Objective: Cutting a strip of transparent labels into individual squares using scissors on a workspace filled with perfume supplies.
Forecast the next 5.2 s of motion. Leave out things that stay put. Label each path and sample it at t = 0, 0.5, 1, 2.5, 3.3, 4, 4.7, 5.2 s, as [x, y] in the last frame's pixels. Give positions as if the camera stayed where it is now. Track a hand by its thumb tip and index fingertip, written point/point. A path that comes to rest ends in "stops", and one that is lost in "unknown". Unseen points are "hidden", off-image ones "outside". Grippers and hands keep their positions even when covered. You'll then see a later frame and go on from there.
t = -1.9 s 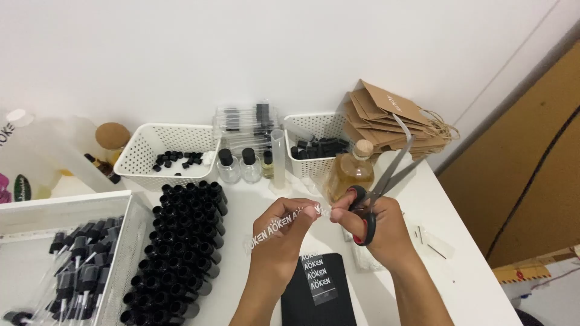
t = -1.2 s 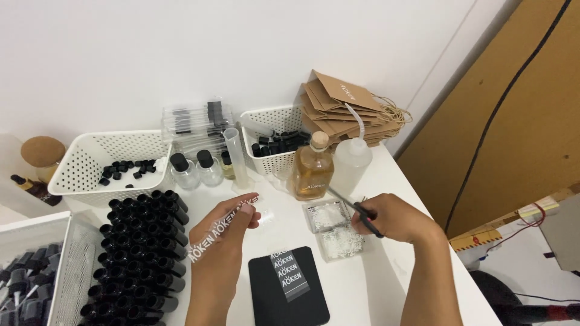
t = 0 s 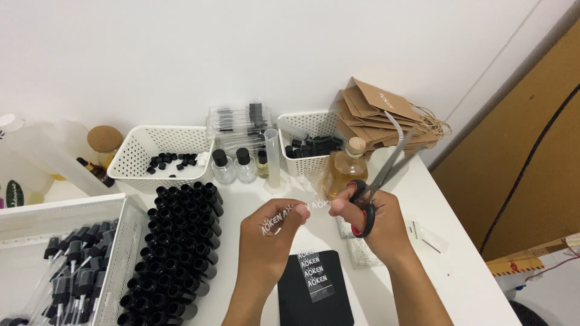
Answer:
scissors with black and red handles: [372, 189] [311, 230] [308, 226] [307, 222] [307, 221] [306, 221] [301, 222] [301, 222]
narrow transparent AOKEN label strip: [295, 212] [270, 197] [281, 202] [286, 202] [285, 202] [283, 203] [275, 207] [271, 212]
left hand: [303, 206]/[307, 210] [272, 194]/[278, 194] [287, 198]/[291, 200] [291, 200]/[296, 202] [291, 199]/[296, 204] [287, 198]/[293, 207] [285, 201]/[281, 216] [286, 202]/[284, 215]
right hand: [334, 200]/[335, 209] [305, 250]/[307, 258] [297, 248]/[309, 259] [307, 245]/[307, 257] [310, 244]/[311, 256] [306, 241]/[315, 257] [294, 246]/[312, 261] [294, 245]/[317, 263]

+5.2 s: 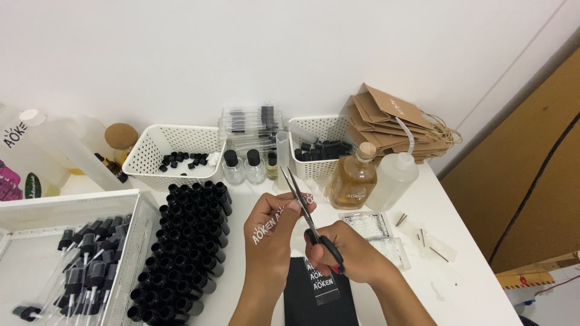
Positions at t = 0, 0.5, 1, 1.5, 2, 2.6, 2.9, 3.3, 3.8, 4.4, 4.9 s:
scissors with black and red handles: [310, 224] [316, 227] [375, 198] [397, 211] [396, 202] [387, 196] [370, 194] [322, 228] stops
narrow transparent AOKEN label strip: [281, 213] [270, 220] [289, 222] [279, 214] [284, 211] [319, 210] [311, 203] [300, 199] [308, 202] stops
single transparent AOKEN label: hidden [308, 199] [322, 210] [382, 224] hidden hidden hidden hidden hidden hidden hidden
left hand: [296, 204]/[293, 216] [292, 201]/[291, 209] [310, 206]/[311, 214] [298, 201]/[305, 198] [301, 204]/[299, 194] [322, 212]/[322, 212] [305, 208]/[307, 210] [295, 201]/[295, 204] [303, 205]/[301, 213] stops
right hand: [303, 246]/[324, 265] [321, 253]/[317, 266] [333, 216]/[333, 210] [388, 229]/[386, 231] [378, 218]/[377, 216] [349, 210]/[351, 212] [358, 206]/[342, 212] [321, 253]/[318, 259] [319, 249]/[322, 260] [317, 247]/[319, 261] [323, 247]/[320, 259]

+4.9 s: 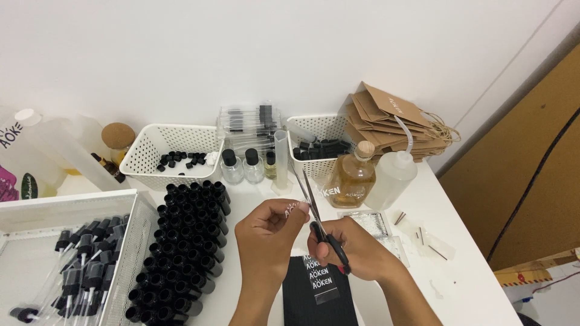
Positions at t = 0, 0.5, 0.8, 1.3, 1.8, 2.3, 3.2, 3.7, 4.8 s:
scissors with black and red handles: [319, 224] [317, 222] [317, 222] [315, 222] [312, 223] [312, 223] [370, 198] [378, 200] [373, 206]
narrow transparent AOKEN label strip: [306, 202] [305, 201] [305, 199] [303, 200] [302, 200] [290, 206] [309, 213] [333, 214] hidden
left hand: [303, 205]/[303, 212] [301, 204]/[301, 212] [301, 203]/[300, 210] [299, 202]/[296, 206] [296, 203]/[293, 211] [296, 204]/[295, 208] [320, 213]/[313, 213] [331, 219]/[336, 214] [293, 232]/[296, 235]
right hand: [322, 247]/[319, 258] [312, 245]/[323, 260] [311, 244]/[322, 259] [314, 246]/[322, 260] [303, 249]/[323, 261] [312, 253]/[319, 262] [335, 219]/[334, 204] [342, 216]/[346, 204] [387, 221]/[380, 221]

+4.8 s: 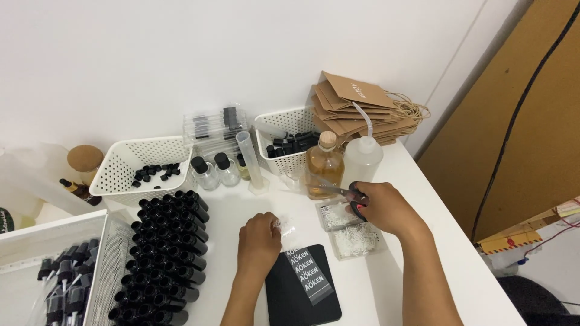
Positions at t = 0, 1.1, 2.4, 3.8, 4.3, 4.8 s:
scissors with black and red handles: [345, 193] [399, 153] [286, 227] [290, 221] stops
wide transparent AOKEN label strip: [301, 262] [315, 191] [318, 187] [323, 158] [336, 161] [336, 161]
left hand: [273, 229]/[277, 231] [252, 202]/[259, 198] [258, 201]/[263, 196] [260, 202]/[266, 201] [271, 206]/[277, 205] [270, 205]/[277, 205]
right hand: [360, 206]/[354, 206] [367, 158]/[363, 158] [280, 249]/[289, 257] [286, 252]/[296, 255] [288, 249]/[292, 250] [289, 250]/[299, 251]

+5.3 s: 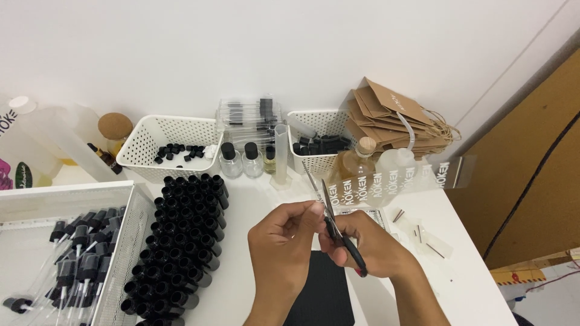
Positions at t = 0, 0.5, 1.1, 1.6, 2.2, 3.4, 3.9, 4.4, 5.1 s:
scissors with black and red handles: [332, 224] [331, 221] [332, 222] [327, 219] [324, 217] [318, 219] [318, 220] [311, 222] [312, 222]
wide transparent AOKEN label strip: [392, 183] [393, 184] [394, 184] [382, 172] [376, 171] [350, 159] [359, 168] [331, 157] [349, 168]
left hand: [319, 206]/[321, 211] [316, 205]/[317, 204] [319, 207]/[323, 209] [316, 204]/[319, 208] [310, 202]/[313, 207] [301, 200]/[306, 206] [302, 201]/[305, 207] [294, 199]/[298, 203] [294, 196]/[296, 202]
right hand: [341, 253]/[334, 253] [337, 252]/[335, 255] [338, 250]/[331, 249] [331, 249]/[332, 254] [326, 244]/[329, 253] [323, 248]/[323, 257] [323, 249]/[323, 258] [307, 246]/[322, 263] [307, 255]/[320, 264]

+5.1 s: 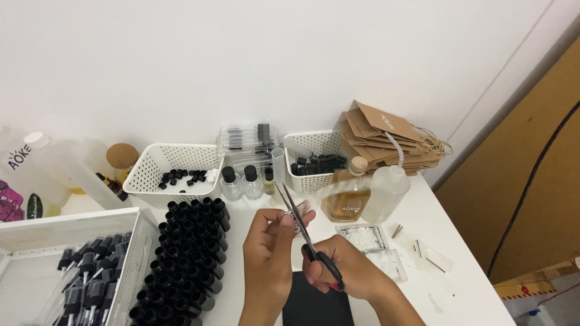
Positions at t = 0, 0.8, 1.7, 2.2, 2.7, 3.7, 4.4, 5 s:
scissors with black and red handles: [308, 241] [316, 238] [413, 200] [408, 236] [401, 226] [370, 213] [350, 212] [306, 252]
wide transparent AOKEN label strip: [340, 188] [336, 198] [316, 222] [305, 220] [301, 249] [305, 244] [246, 253] [230, 255]
single transparent AOKEN label: hidden [292, 221] [369, 220] [388, 250] hidden hidden hidden hidden
left hand: [289, 217]/[292, 223] [285, 214]/[287, 226] [300, 250]/[306, 219] [274, 220]/[274, 218] [271, 220]/[272, 218] [290, 225]/[291, 210] [284, 213]/[291, 222] [280, 214]/[286, 228]
right hand: [304, 274]/[318, 283] [308, 264]/[316, 279] [371, 213]/[370, 218] [390, 246]/[388, 249] [386, 237]/[385, 232] [332, 219]/[333, 218] [323, 227]/[319, 235] [296, 277]/[299, 282]

